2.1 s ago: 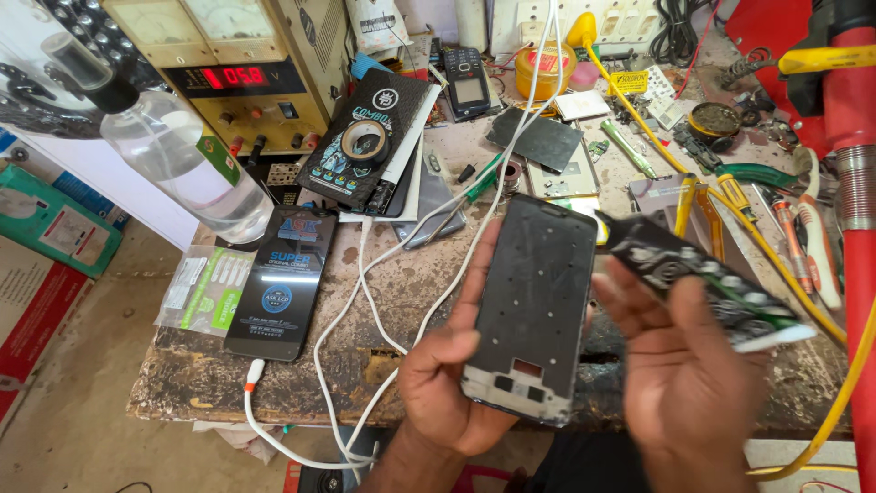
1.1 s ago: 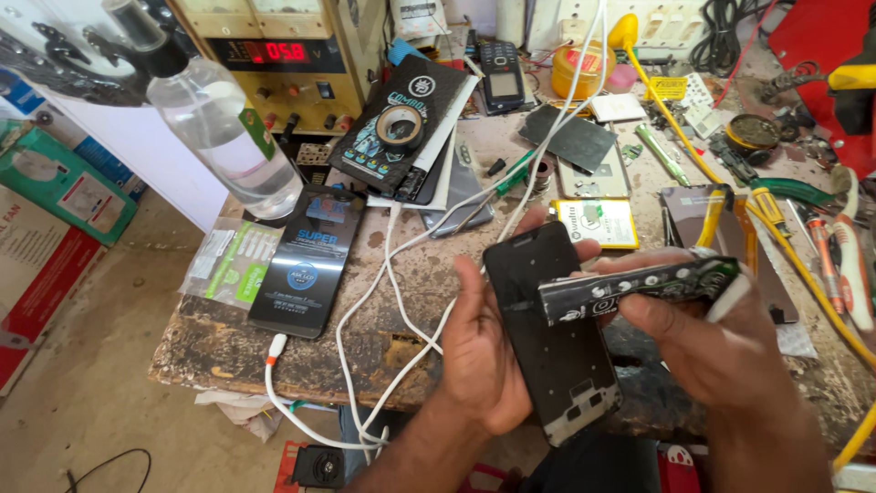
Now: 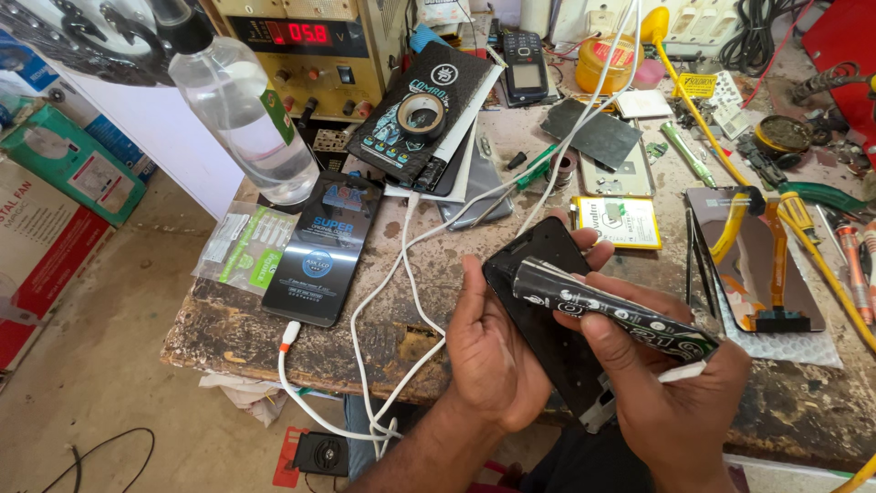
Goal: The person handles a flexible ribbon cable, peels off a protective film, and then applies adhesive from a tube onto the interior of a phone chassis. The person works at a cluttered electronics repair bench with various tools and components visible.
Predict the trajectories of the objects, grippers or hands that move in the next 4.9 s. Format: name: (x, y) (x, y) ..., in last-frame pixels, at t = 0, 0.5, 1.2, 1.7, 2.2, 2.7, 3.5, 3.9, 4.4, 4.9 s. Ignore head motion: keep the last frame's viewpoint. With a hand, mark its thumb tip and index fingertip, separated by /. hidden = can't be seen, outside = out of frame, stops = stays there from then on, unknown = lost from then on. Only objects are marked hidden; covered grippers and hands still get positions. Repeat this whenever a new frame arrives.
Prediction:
black adhesive tube: (612, 308) (615, 306) (620, 306) (628, 300) (637, 300) (644, 296) (648, 301) (656, 300) (667, 295) (665, 298)
right hand: (591, 320)/(598, 285) (595, 318)/(600, 282) (601, 316)/(606, 280) (609, 310)/(612, 274) (615, 309)/(620, 274) (621, 304)/(626, 269) (623, 301)/(630, 269) (630, 301)/(637, 269) (639, 294)/(645, 262) (637, 298)/(645, 269)

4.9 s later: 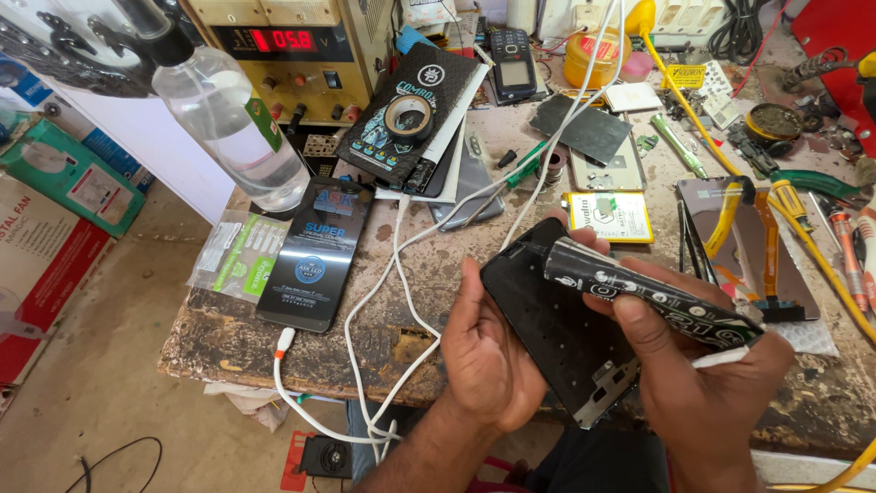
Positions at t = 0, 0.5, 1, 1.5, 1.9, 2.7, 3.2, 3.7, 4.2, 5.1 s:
black phone chassis: (560, 322) (559, 322) (560, 322) (562, 322) (561, 323) (561, 323) (562, 323) (563, 324) (563, 323) (568, 301)
black adhesive tube: (650, 294) (650, 293) (658, 290) (665, 287) (666, 288) (673, 287) (673, 288) (671, 287) (680, 284) (770, 321)
left hand: (461, 257)/(557, 221) (461, 259)/(556, 223) (463, 260)/(557, 228) (465, 263)/(554, 243) (464, 264)/(552, 246) (464, 263)/(553, 242) (464, 269)/(551, 245) (464, 265)/(553, 239) (462, 263)/(553, 251) (451, 277)/(497, 209)
right hand: (622, 296)/(629, 266) (622, 295)/(631, 264) (629, 285)/(633, 259) (640, 285)/(646, 262) (640, 286)/(646, 263) (646, 285)/(651, 266) (644, 283)/(654, 264) (644, 286)/(651, 266) (650, 280)/(654, 258) (765, 328)/(781, 279)

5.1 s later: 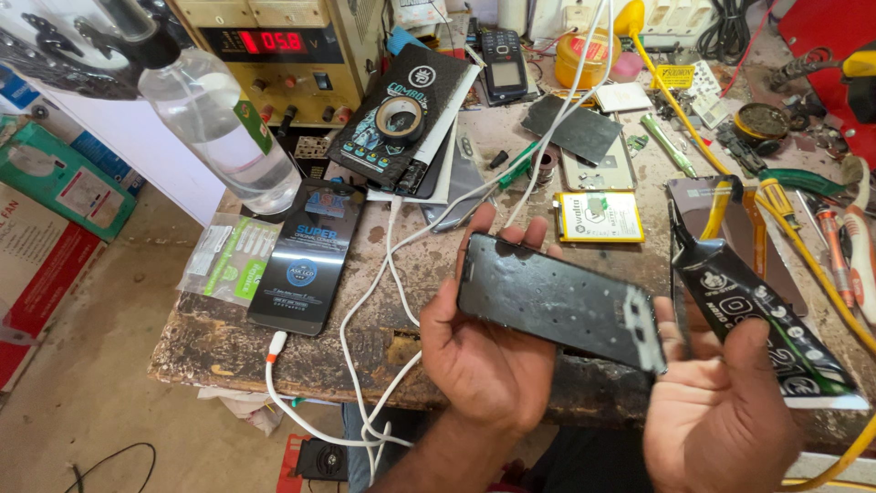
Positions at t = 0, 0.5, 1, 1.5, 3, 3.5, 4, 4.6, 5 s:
black phone chassis: (558, 301) (598, 351) (569, 314) stops
black adhesive tube: (757, 319) (787, 238) (641, 368) (621, 369) (621, 369) (619, 369) (626, 365) (621, 372) (628, 363)
left hand: (441, 278)/(487, 210) (424, 282)/(588, 249) (411, 263)/(563, 232) (415, 263)/(576, 244) (417, 265)/(569, 242) stops
right hand: (751, 326)/(767, 277) (797, 253)/(803, 221) (620, 371)/(635, 342) (597, 369)/(609, 336) (595, 365)/(608, 340) (593, 368)/(610, 336) (599, 361)/(616, 338) (594, 366)/(609, 337) (601, 360)/(619, 329)

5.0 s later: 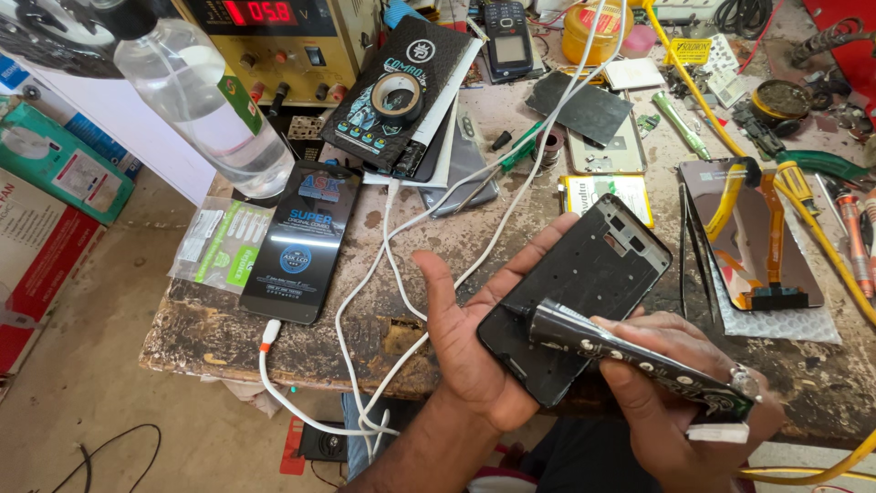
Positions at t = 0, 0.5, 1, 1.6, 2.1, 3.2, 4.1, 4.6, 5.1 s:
black adhesive tube: (637, 359) (634, 358) (670, 338) (655, 339) (649, 346) (659, 337) (669, 332) (679, 323) (686, 316)
right hand: (608, 355)/(628, 323) (607, 352)/(626, 328) (640, 345)/(670, 320) (622, 339)/(652, 312) (621, 347)/(648, 317) (631, 339)/(655, 314) (642, 332)/(665, 309) (650, 327)/(671, 314) (658, 318)/(686, 305)

